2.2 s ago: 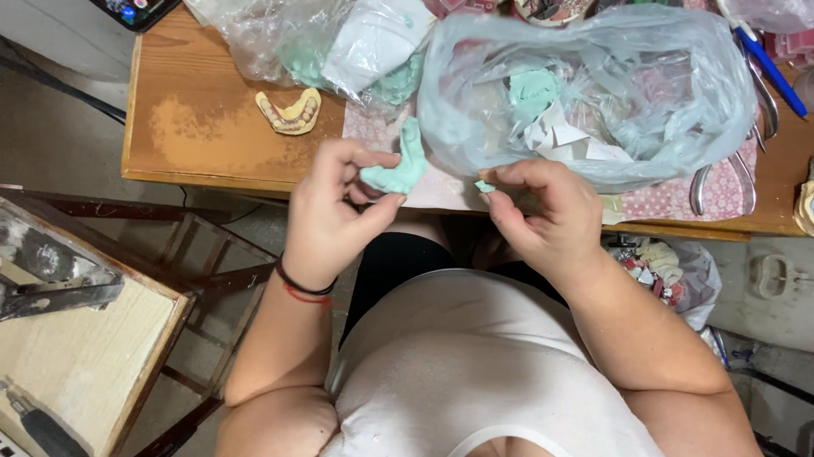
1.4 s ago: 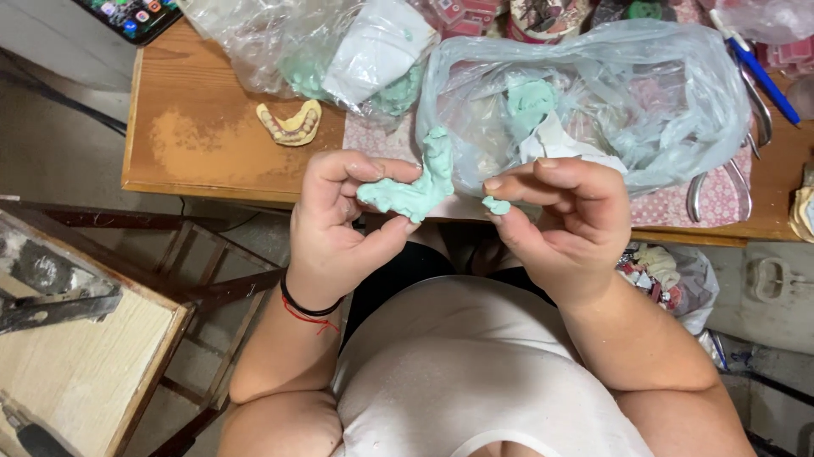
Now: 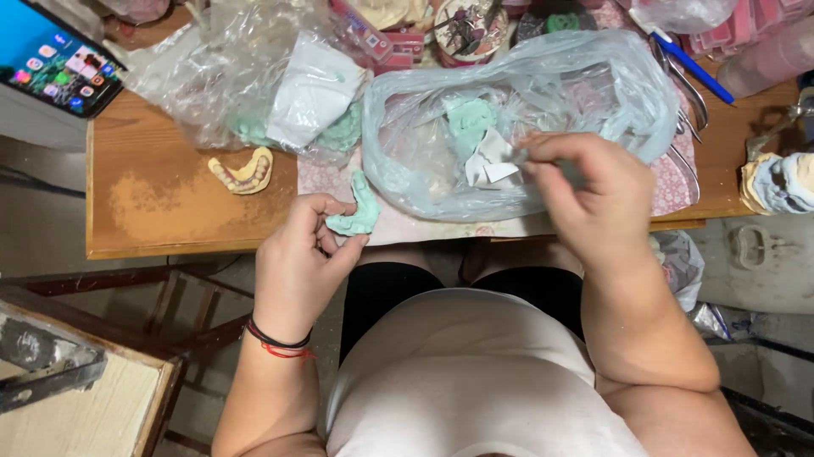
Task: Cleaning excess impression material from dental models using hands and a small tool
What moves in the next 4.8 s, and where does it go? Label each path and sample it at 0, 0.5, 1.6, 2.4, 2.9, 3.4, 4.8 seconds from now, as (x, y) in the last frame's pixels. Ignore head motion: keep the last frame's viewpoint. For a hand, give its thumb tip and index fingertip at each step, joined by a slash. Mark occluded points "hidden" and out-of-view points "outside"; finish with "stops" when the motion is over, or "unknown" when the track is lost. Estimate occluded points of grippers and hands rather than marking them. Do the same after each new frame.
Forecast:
green horseshoe-shaped lower dental model: (360, 213) (354, 189) (362, 199) (362, 199) (362, 199) hidden (342, 204)
white paper note with red writing: (491, 163) (504, 170) (509, 162) stops
pale blue plastic bag: (519, 124) (527, 112) (552, 123) (540, 122) (536, 123) (528, 124) (528, 124)
small green plaster fragment: hidden hidden hidden (531, 140) (525, 137) (431, 161) (365, 210)
left hand: (357, 239)/(341, 212) (364, 192)/(348, 165) (456, 160)/(461, 102) (435, 134)/(445, 131) (447, 132)/(444, 128) (427, 165)/(427, 157) (338, 231)/(325, 189)
right hand: (529, 162)/(533, 159) (516, 177)/(508, 182) (529, 164)/(534, 170) (546, 147)/(546, 146) (534, 144)/(527, 127) (445, 181)/(462, 150) (370, 206)/(364, 200)

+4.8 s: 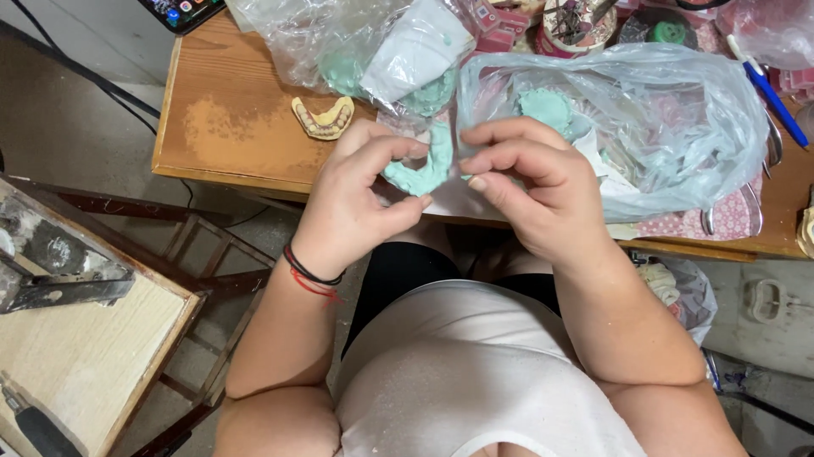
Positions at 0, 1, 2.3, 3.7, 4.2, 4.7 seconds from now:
green horseshoe-shaped lower dental model: (427, 171) (426, 175) (449, 197) (456, 196) (458, 183) (457, 178)
small green plaster fragment: (467, 178) (462, 188) (480, 210) (488, 216) (491, 209) (490, 196)
left hand: (423, 196)/(423, 152) (431, 202)/(392, 133) (449, 230)/(417, 158) (458, 233)/(429, 153) (460, 216)/(434, 138) (454, 196)/(435, 133)
right hand: (474, 174)/(467, 168) (469, 191)/(468, 181) (490, 211)/(490, 199) (498, 214)/(497, 208) (499, 206)/(492, 200) (494, 193)/(492, 187)

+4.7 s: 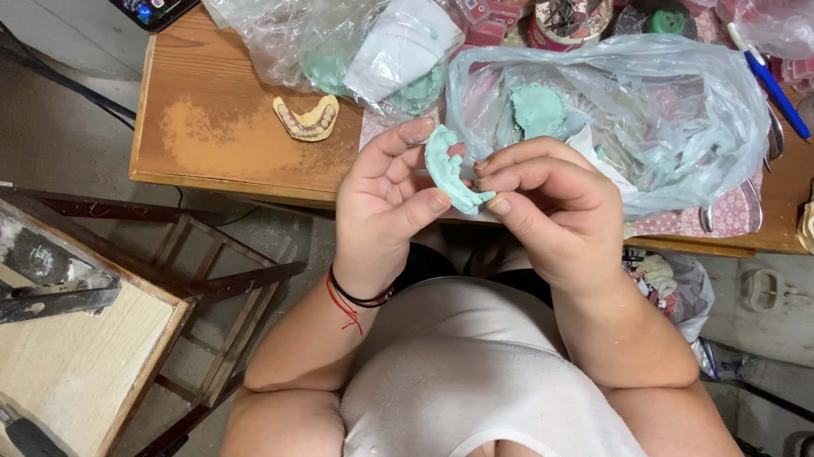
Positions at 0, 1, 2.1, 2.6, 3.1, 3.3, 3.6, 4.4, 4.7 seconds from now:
green horseshoe-shaped lower dental model: (452, 178) (456, 178) (452, 203) (448, 197) (357, 169) (374, 170) (382, 156) stops
white paper note with red writing: (598, 155) (598, 155) (598, 155) (598, 155) (598, 155) (598, 155) (598, 155) (602, 170) (632, 179)
small green plaster fragment: (486, 197) (488, 189) (494, 219) (485, 214) (466, 137) hidden hidden hidden (455, 145)
left hand: (448, 197)/(427, 130) (449, 190)/(429, 133) (450, 239)/(410, 160) (445, 231)/(408, 157) (369, 197)/(329, 136) (379, 195)/(357, 156) (391, 180)/(370, 145) (583, 186)/(579, 164) (583, 208)/(606, 142)
right hand: (491, 194)/(489, 187) (490, 190)/(488, 184) (498, 219)/(484, 204) (488, 226)/(477, 200) (461, 148)/(462, 140) (426, 168)/(443, 163) (429, 141)/(439, 149) (609, 182)/(621, 164) (603, 205)/(630, 156)

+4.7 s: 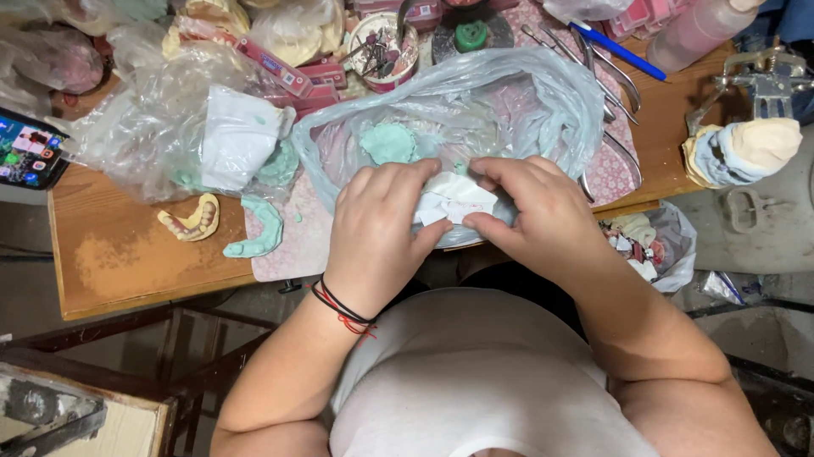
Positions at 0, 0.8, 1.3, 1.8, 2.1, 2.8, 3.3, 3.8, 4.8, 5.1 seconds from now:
green rounded upper dental model: (388, 143) (388, 143) (388, 143) (388, 143) (388, 143) (388, 143) (388, 143) (388, 143) (393, 115) (410, 147)
white paper note with red writing: (454, 201) (405, 158) (387, 169) (376, 174) (384, 160) (415, 233) (256, 342) (122, 272) (128, 256) (128, 256)
left hand: (447, 227)/(433, 168) (350, 160)/(307, 113) (359, 170)/(368, 142) (295, 155)/(318, 137) (287, 128)/(308, 125) (376, 292)/(338, 266) (218, 395)/(212, 335) (117, 306)/(87, 268) (382, 248)/(367, 236) (405, 242)/(374, 208)
right hand: (470, 217)/(476, 166) (485, 152)/(467, 128) (441, 152)/(468, 65) (431, 181)/(434, 132) (447, 179)/(487, 151) (429, 232)/(431, 193) (273, 364)/(281, 366) (257, 358)/(260, 352) (419, 106)/(417, 83) (433, 144)/(414, 127)

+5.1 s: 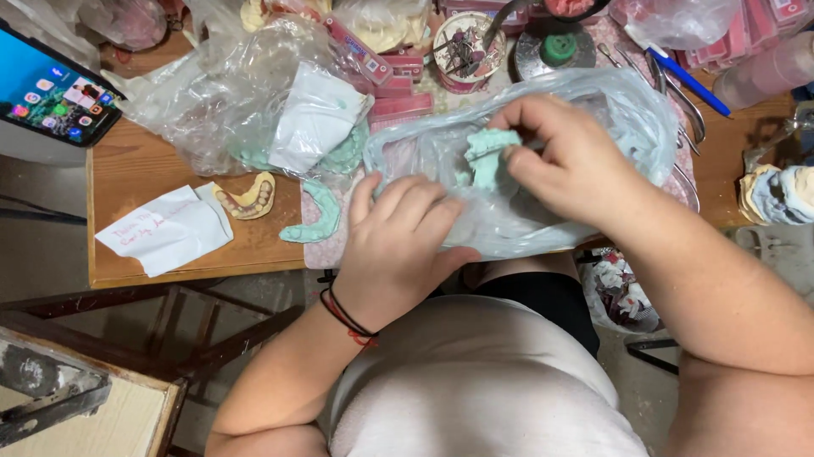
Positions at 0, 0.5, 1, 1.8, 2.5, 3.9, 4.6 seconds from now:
green horseshoe-shaped lower dental model: (320, 218) (320, 218) (320, 218) (320, 218) hidden (301, 224) (291, 254)
green rounded upper dental model: (490, 154) (517, 138) (485, 150) (481, 148) (483, 161) stops
small green plaster fragment: hidden (458, 186) (451, 188) (439, 191) (329, 241) (341, 235) (287, 272)
left hand: (480, 249)/(454, 211) (483, 249)/(450, 217) (439, 206)/(454, 197) (433, 192)/(435, 186) (326, 246)/(328, 234) (306, 254)/(285, 237) (268, 276)/(249, 216)
right hand: (517, 154)/(498, 133) (535, 143)/(534, 125) (493, 165)/(487, 116) (482, 173)/(478, 162) (338, 254)/(351, 238) (341, 233)/(342, 224) (296, 260)/(298, 256)

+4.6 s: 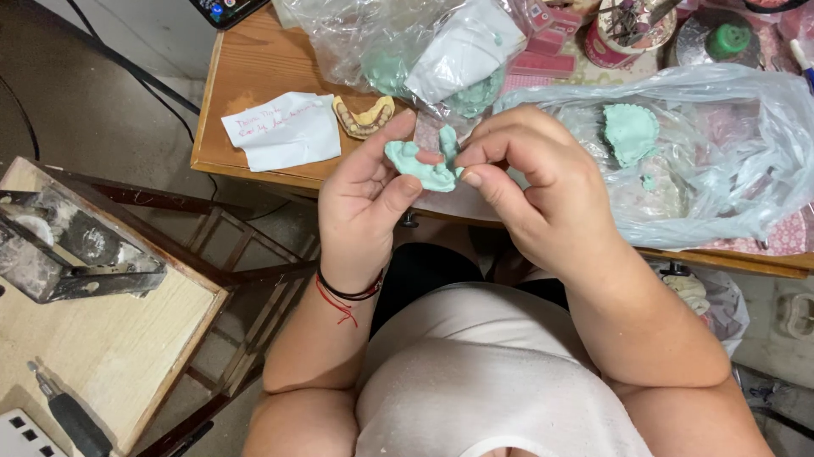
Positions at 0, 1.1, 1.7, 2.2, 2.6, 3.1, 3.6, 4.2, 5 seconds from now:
green horseshoe-shaped lower dental model: (430, 169) (441, 179) (440, 181) (448, 188) (429, 160) (417, 153) (426, 133) (421, 157) (421, 157)
green rounded upper dental model: (630, 132) (630, 132) (630, 132) (630, 132) (630, 132) (630, 132) (627, 133) (625, 137) outside
small green plaster fragment: (459, 171) (462, 178) (460, 177) (477, 187) (480, 179) (482, 171) (484, 165) hidden hidden
left hand: (417, 179)/(405, 119) (438, 191)/(426, 137) (428, 189)/(423, 145) (444, 196)/(439, 155) (430, 185)/(417, 152) (421, 179)/(422, 154) (477, 181)/(480, 168) (623, 165)/(643, 91) outside
right hand: (470, 163)/(463, 163) (477, 174)/(475, 171) (479, 191)/(466, 173) (486, 187)/(477, 182) (464, 157)/(462, 147) (461, 163)/(472, 170) (657, 132)/(675, 118) (641, 138)/(666, 115) outside

